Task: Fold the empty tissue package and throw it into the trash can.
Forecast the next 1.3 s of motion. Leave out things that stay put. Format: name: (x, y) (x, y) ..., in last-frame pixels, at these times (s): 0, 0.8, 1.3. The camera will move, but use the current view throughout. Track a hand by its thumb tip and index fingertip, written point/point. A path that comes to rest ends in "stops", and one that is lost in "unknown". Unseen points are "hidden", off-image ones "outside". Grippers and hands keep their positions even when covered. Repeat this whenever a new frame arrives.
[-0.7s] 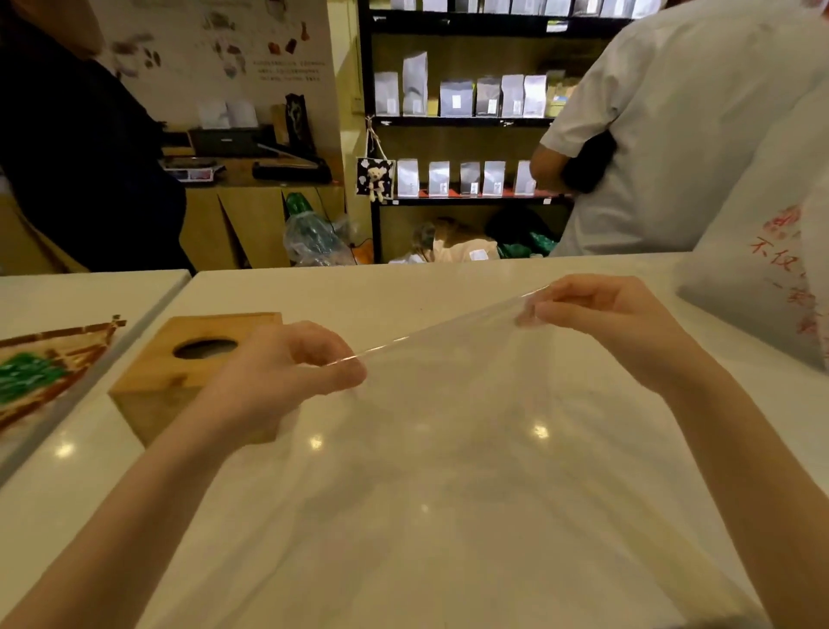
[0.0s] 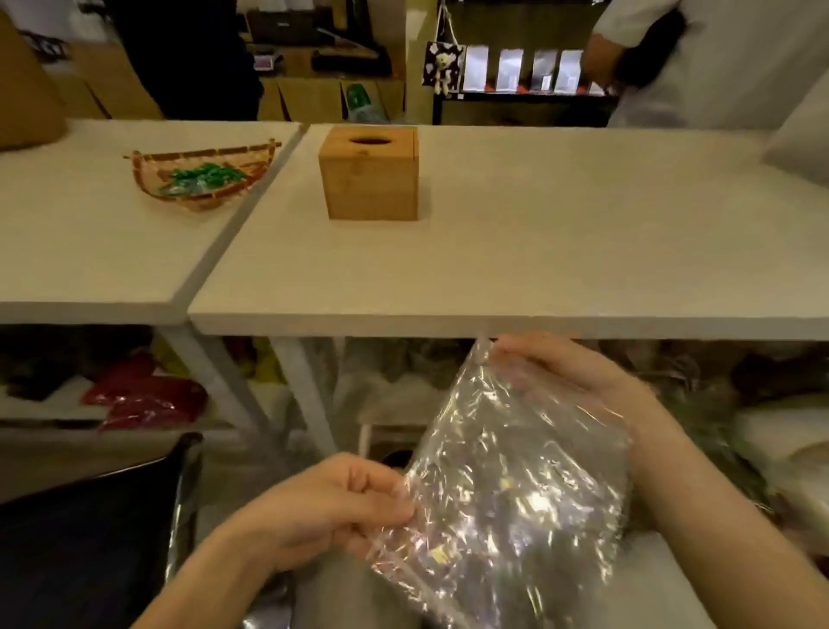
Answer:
clear plastic tissue package: (508, 493) (403, 524) (404, 516)
left hand: (417, 520)/(427, 523) (380, 545)/(381, 528) (387, 518)/(387, 517)
right hand: (494, 346)/(481, 357) (427, 537)/(428, 524) (422, 516)/(420, 522)

